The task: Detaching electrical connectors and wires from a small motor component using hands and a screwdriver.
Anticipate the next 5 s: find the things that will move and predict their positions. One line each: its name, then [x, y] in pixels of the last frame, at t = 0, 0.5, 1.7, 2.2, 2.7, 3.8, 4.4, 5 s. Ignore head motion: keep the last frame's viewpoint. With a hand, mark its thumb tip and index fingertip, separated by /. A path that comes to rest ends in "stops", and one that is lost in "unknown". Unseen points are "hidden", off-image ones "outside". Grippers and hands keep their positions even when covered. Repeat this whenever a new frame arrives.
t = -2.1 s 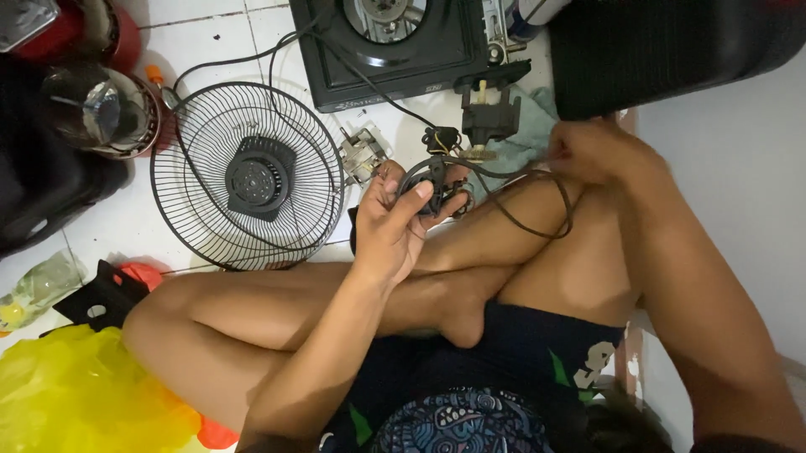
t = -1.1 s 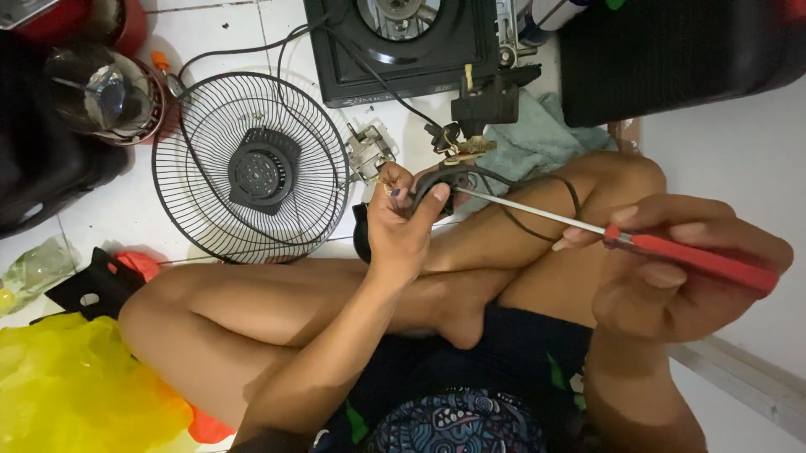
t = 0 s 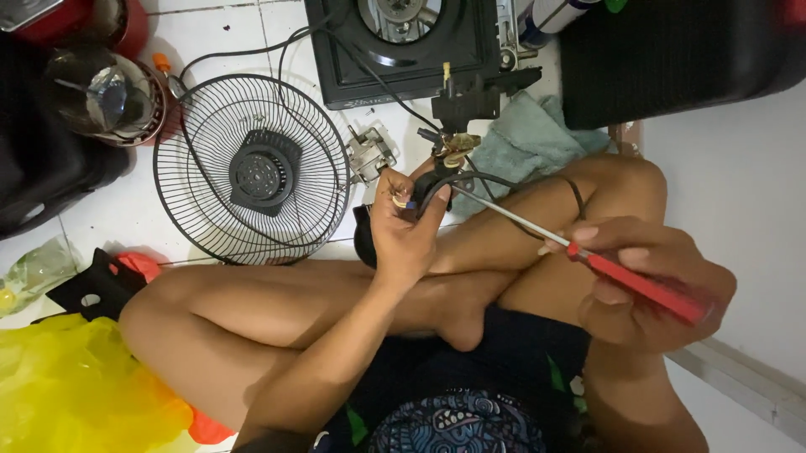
red-handled screwdriver: [579, 253] [600, 231] [584, 238] [549, 211] [552, 207] [547, 210] [541, 220] [539, 215]
black fan motor gearbox assembly: [458, 123] [460, 122] [449, 120] [434, 116] [436, 118] [442, 116] [449, 118] [451, 122]
black power cord with switch and wires: [435, 176] [435, 175] [434, 172] [424, 164] [429, 165] stops
left hand: [446, 197]/[410, 200] [436, 193]/[411, 198] [437, 190]/[412, 200] [426, 180]/[406, 188] [433, 183]/[411, 192] stops
right hand: [599, 277]/[635, 250] [627, 246]/[671, 226] [604, 257]/[655, 238] [551, 250]/[590, 199] [561, 241]/[606, 185] [563, 233]/[589, 206] [559, 221]/[595, 241] [564, 240]/[590, 207]

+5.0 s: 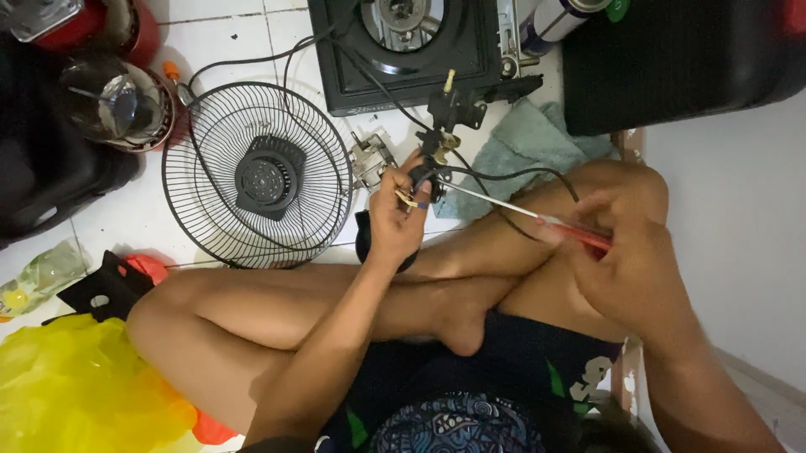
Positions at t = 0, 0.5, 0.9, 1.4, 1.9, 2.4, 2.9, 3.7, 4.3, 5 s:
red-handled screwdriver: [535, 216] [533, 226] [522, 234] [520, 231] [520, 237] [520, 243] [516, 240] [525, 242] [528, 248] [520, 235]
right hand: [560, 241]/[584, 209] [561, 240]/[569, 251] [536, 249]/[541, 237] [538, 258]/[541, 232] [537, 270]/[554, 250] [530, 279]/[556, 248] [549, 249]/[539, 257] [542, 264]/[553, 246] [547, 266]/[558, 250] [539, 253]/[551, 250]

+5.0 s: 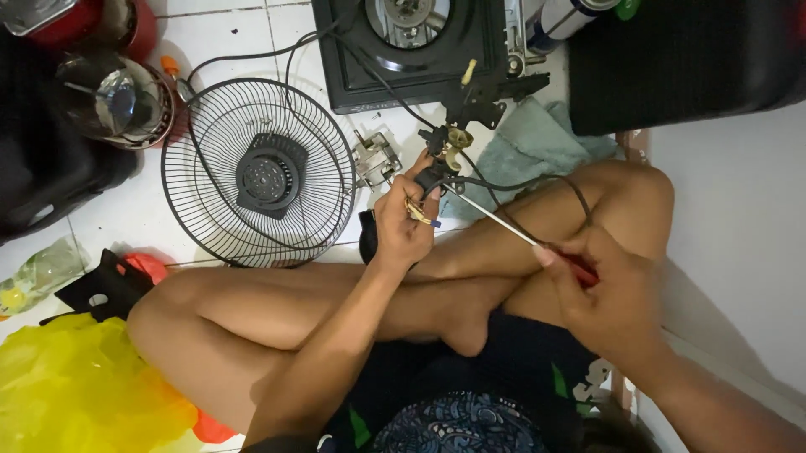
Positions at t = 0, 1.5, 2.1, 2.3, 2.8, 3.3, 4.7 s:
red-handled screwdriver: [526, 238] [525, 240] [650, 201] [571, 169] [547, 156] [529, 160] [739, 180]
black fan motor gearbox assembly: [463, 122] [481, 122] [470, 123] [494, 142] [490, 148] [484, 164] [497, 195]
black power cord with switch and wires: [435, 180] [439, 175] [415, 189] [418, 209] [413, 212] [411, 217] [424, 239]
left hand: [436, 193]/[417, 205] [440, 190]/[425, 205] [418, 201]/[391, 212] [423, 227]/[390, 231] [414, 226]/[382, 224] [414, 238]/[381, 222] [428, 258]/[404, 232]
right hand: [546, 257]/[558, 254] [540, 256]/[556, 256] [663, 221]/[667, 206] [566, 169]/[573, 154] [544, 164]/[546, 145] [526, 165]/[529, 150] [765, 212]/[784, 183]

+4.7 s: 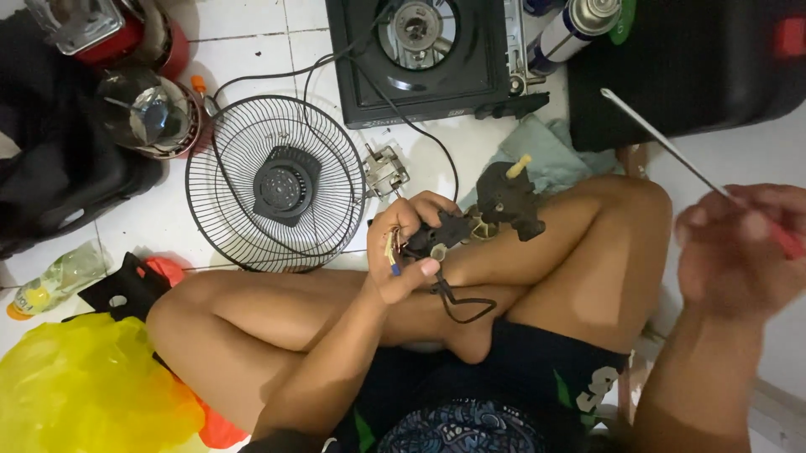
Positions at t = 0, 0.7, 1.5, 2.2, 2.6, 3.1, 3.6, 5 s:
red-handled screwdriver: [724, 194] [626, 134] hidden hidden hidden [506, 178] stops
black fan motor gearbox assembly: [496, 205] [476, 184] [503, 192] [522, 175] [549, 159] [546, 158] [586, 153] [568, 154]
black power cord with switch and wires: [428, 245] [413, 230] [433, 232] [441, 219] [444, 184] [439, 179] [428, 174] [424, 175]
left hand: [432, 263]/[410, 240] [409, 235]/[398, 220] [442, 257]/[405, 231] [444, 235]/[429, 209] [426, 193]/[443, 174] [398, 177]/[413, 185] [379, 177]/[398, 182] [385, 175]/[403, 167]
right hand: [752, 224]/[768, 197] [631, 125]/[614, 126] [562, 195]/[521, 135] [541, 190]/[543, 137] [596, 169]/[572, 115] [596, 162]/[559, 117] [645, 160]/[597, 110] [602, 177]/[594, 120]

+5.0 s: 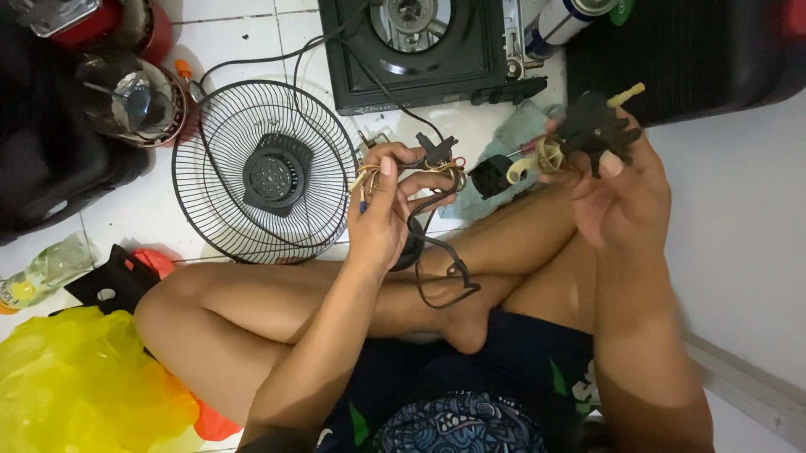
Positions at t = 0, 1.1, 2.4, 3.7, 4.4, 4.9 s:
black fan motor gearbox assembly: [572, 140] [562, 143] [597, 154] [501, 120] [510, 153] [510, 153]
black power cord with switch and wires: [424, 161] [423, 164] [418, 170] [413, 174] [411, 194] [447, 231]
left hand: [384, 162]/[403, 154] [433, 195]/[412, 156] [427, 194]/[406, 161] [418, 192]/[401, 167] [370, 199]/[397, 179] [380, 243]/[412, 198]
right hand: [607, 162]/[599, 104] [587, 156]/[584, 104] [600, 196]/[652, 89] [502, 132]/[529, 123] [482, 298]/[473, 280] [606, 267]/[599, 260]

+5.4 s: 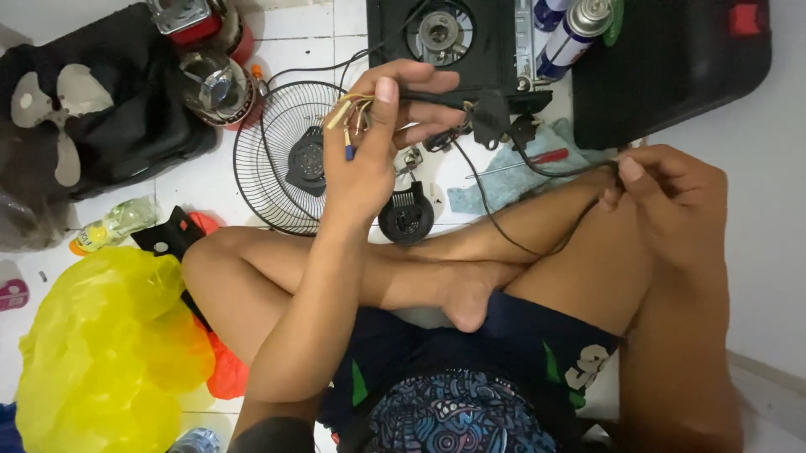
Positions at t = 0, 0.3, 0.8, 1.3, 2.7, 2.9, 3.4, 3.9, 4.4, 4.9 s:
black power cord with switch and wires: [460, 113] [476, 123] [483, 130] [476, 124] [436, 124] [440, 119] [418, 110] [410, 107] [408, 116] [428, 138]
left hand: [385, 84]/[422, 70] [397, 80]/[430, 73] [415, 83]/[448, 82] [432, 108]/[456, 99] [451, 141]/[442, 103] [451, 146]/[446, 99] [433, 134]/[421, 89] [424, 130]/[411, 88] [421, 139]/[409, 95] [445, 157]/[429, 116]
right hand: [625, 169]/[616, 166] [627, 148]/[610, 150] [572, 144]/[545, 139] [500, 156]/[503, 104] [442, 177]/[460, 125] [453, 194]/[469, 145] [457, 209]/[456, 204] [458, 208]/[454, 206] [483, 209]/[484, 200] [489, 233]/[491, 228]

